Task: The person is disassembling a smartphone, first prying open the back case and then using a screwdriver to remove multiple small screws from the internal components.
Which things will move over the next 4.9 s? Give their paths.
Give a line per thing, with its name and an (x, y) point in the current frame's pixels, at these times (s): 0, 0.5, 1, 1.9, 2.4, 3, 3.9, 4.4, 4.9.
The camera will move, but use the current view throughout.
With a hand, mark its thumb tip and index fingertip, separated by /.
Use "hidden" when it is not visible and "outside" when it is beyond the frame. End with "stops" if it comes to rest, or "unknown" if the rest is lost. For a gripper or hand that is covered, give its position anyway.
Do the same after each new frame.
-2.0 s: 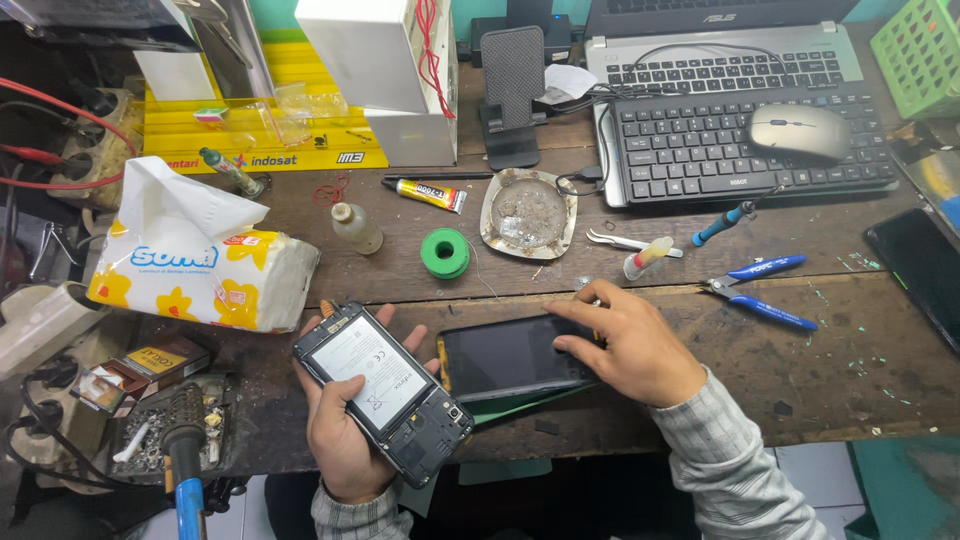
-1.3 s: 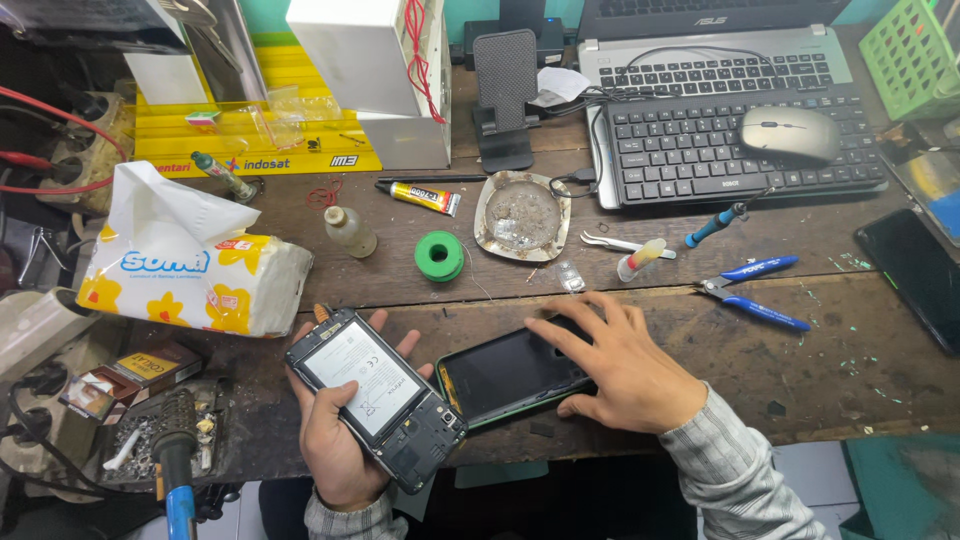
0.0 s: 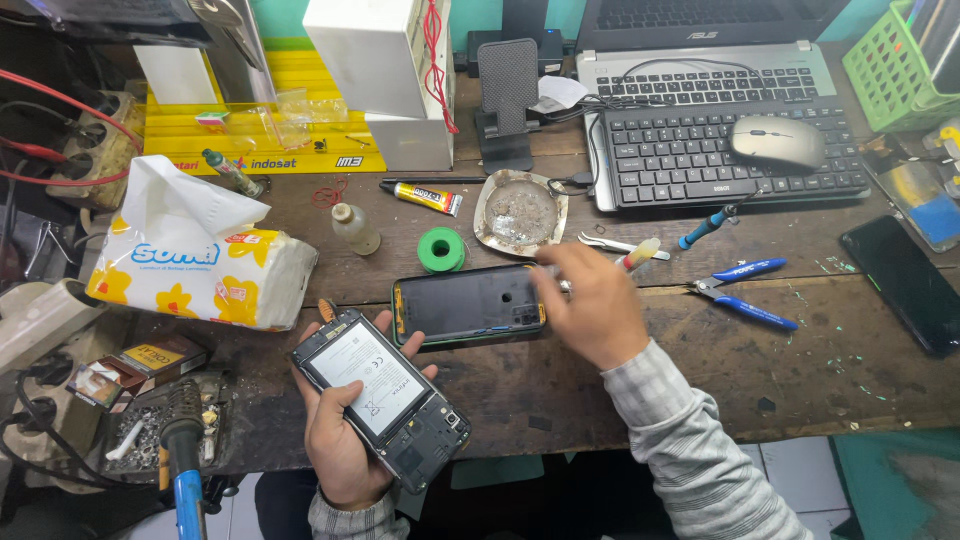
opened smartphone with exposed white battery: (381, 399) (408, 366) (456, 356) (435, 328) (487, 342) stops
left hand: (363, 387)/(316, 328) (386, 379)/(318, 345) (373, 445)/(321, 372) (366, 314)/(394, 265) (428, 317)/(440, 260) (426, 321)/(434, 264) stops
right hand: (534, 272)/(537, 257) (550, 391)/(538, 375) (535, 335)/(527, 333) (706, 353)/(697, 343) (708, 346)/(708, 349) (778, 287)/(781, 274) (744, 190)/(764, 174) (736, 200)/(765, 181) (733, 200)/(773, 188)

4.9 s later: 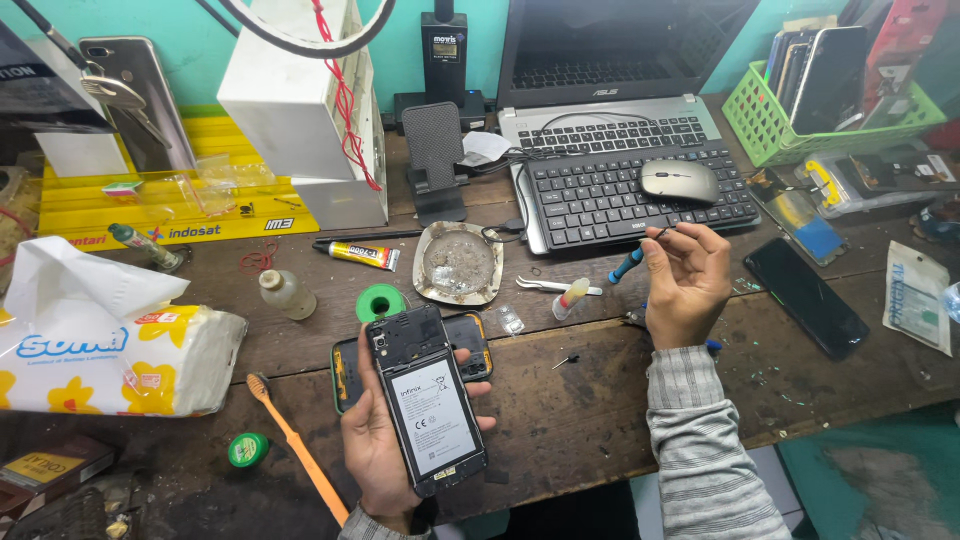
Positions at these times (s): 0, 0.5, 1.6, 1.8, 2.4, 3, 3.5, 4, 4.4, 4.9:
opened smartphone with exposed white battery: (426, 399) (428, 399) (415, 398) (402, 382) (370, 348) (379, 347) (366, 348) (365, 350) (361, 349) (349, 349)
blue precision screwdriver: (631, 261) (634, 261) (653, 256) (670, 267) (585, 264) (498, 336) (492, 350) (489, 351) (480, 355) (447, 359)
left hand: (366, 390)/(367, 326) (367, 390)/(368, 325) (345, 389)/(353, 325) (345, 372)/(393, 312) (326, 352)/(359, 297) (333, 352)/(308, 302) (320, 355)/(286, 311) (318, 357)/(290, 308) (317, 359)/(289, 310) (303, 361)/(282, 313)
right hand: (648, 240)/(679, 228) (651, 233)/(667, 231) (641, 243)/(649, 224) (668, 283)/(675, 237) (599, 268)/(585, 252) (502, 339)/(518, 301) (499, 356)/(517, 319) (491, 361)/(509, 325) (474, 364)/(492, 334) (446, 374)/(439, 342)

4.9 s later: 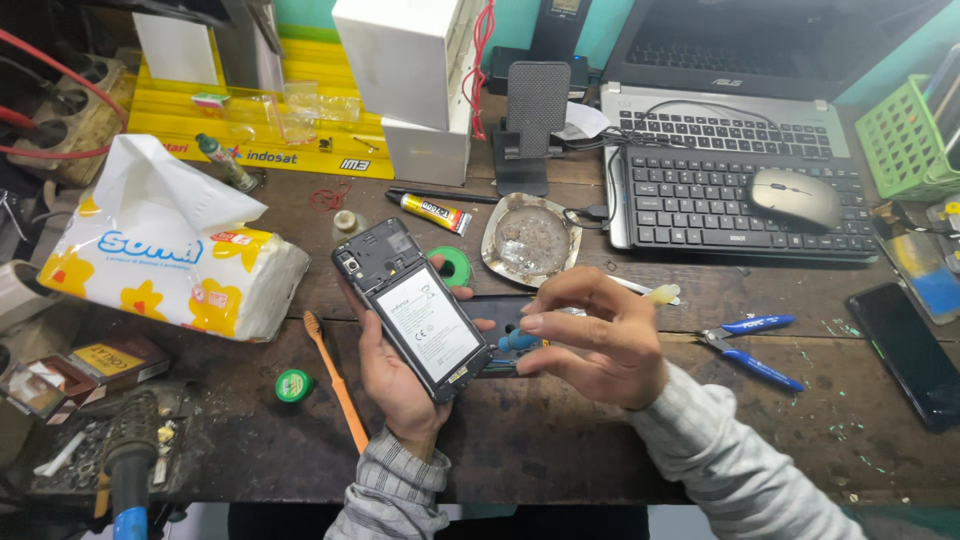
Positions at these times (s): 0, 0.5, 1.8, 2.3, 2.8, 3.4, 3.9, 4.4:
blue precision screwdriver: (519, 342) (526, 331) (539, 325) stops
right hand: (521, 359)/(526, 325) (540, 347)/(541, 311) (561, 326)/(563, 294) (555, 325)/(559, 288) stops

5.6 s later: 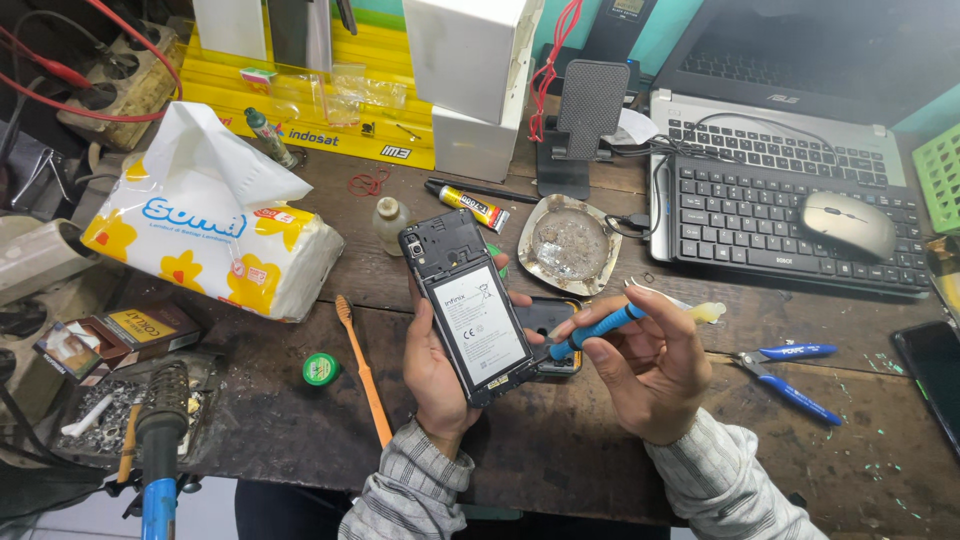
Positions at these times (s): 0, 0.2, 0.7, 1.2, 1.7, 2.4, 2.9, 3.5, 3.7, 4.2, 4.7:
opened smartphone with exposed white battery: (468, 306) (466, 307) (465, 307) (455, 305) (449, 305) stops
blue precision screwdriver: (593, 332) (589, 331) (585, 338) (574, 359) (573, 366) (555, 343) stops
left hand: (428, 305)/(426, 244) (427, 305)/(427, 243) (426, 305)/(424, 244) (414, 301)/(442, 251) (409, 303)/(437, 253) (404, 305)/(393, 250) (400, 305)/(393, 250) (402, 304)/(394, 252) (402, 304)/(393, 252) (401, 304)/(429, 251) (403, 304)/(424, 253)
right hand: (589, 348)/(636, 286) (588, 346)/(632, 287) (589, 352)/(631, 299) (584, 371)/(609, 352) (559, 385)/(599, 354) (569, 337)/(558, 309) (577, 348)/(585, 315) (576, 346)/(581, 323) (579, 341)/(581, 324) (566, 373)/(584, 324) (578, 341)/(588, 304)

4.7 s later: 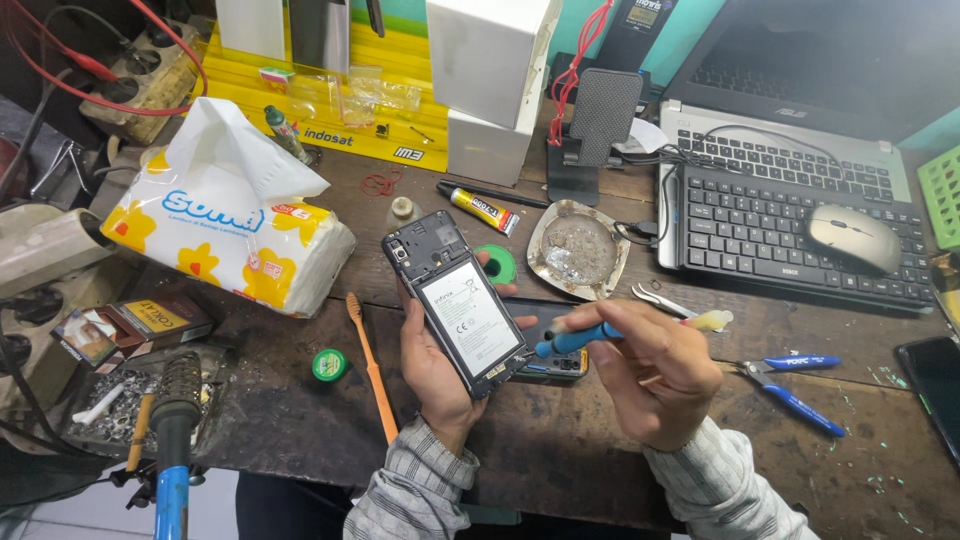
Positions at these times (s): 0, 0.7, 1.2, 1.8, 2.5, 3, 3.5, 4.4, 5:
blue precision screwdriver: (571, 341) (572, 342) (574, 339) (574, 348) (574, 345) (577, 343) (577, 342) (577, 343) (603, 314)
left hand: (418, 302)/(439, 253) (417, 301)/(443, 254) (419, 301)/(455, 253) (426, 299)/(473, 249) (427, 301)/(467, 248) (427, 301)/(462, 249) (428, 299)/(456, 247) (426, 300)/(445, 248) (420, 301)/(446, 248)
right hand: (592, 343)/(604, 306) (599, 338)/(607, 307) (601, 340)/(610, 309) (595, 351)/(607, 320) (591, 347)/(602, 325) (598, 352)/(605, 316) (600, 347)/(606, 316) (572, 359)/(602, 320) (596, 333)/(634, 271)

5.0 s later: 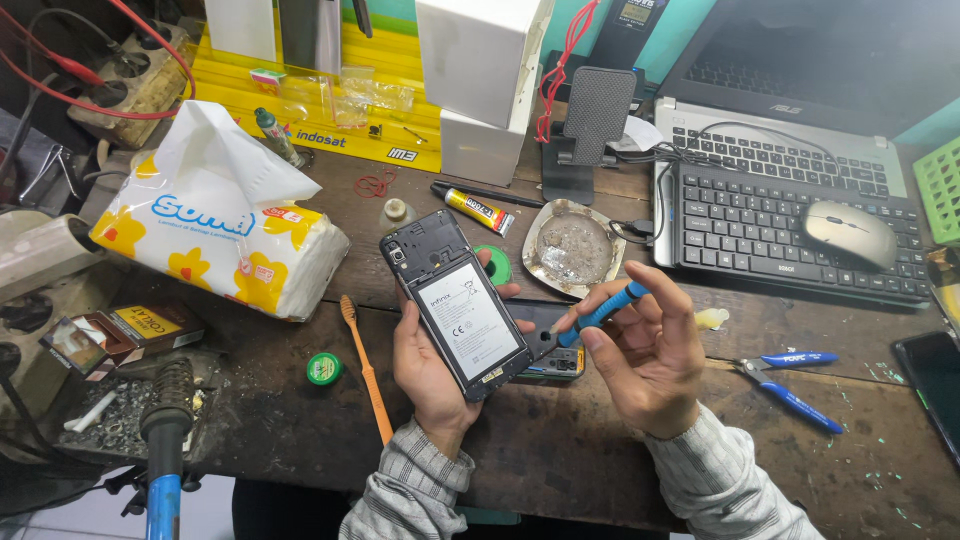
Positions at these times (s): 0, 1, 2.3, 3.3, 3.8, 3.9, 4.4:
blue precision screwdriver: (597, 315) (570, 346) (574, 339) stops
left hand: (413, 303)/(439, 249) (408, 308)/(431, 251) (405, 305)/(444, 249) (409, 305)/(434, 249) (407, 304)/(420, 252) (407, 304)/(424, 252) (407, 305)/(415, 252)
right hand: (591, 334)/(628, 271) (564, 387)/(595, 340) (595, 350)/(599, 317) (595, 336)/(601, 315) (590, 337)/(600, 320) (591, 344)/(600, 317) (597, 335)/(601, 308)

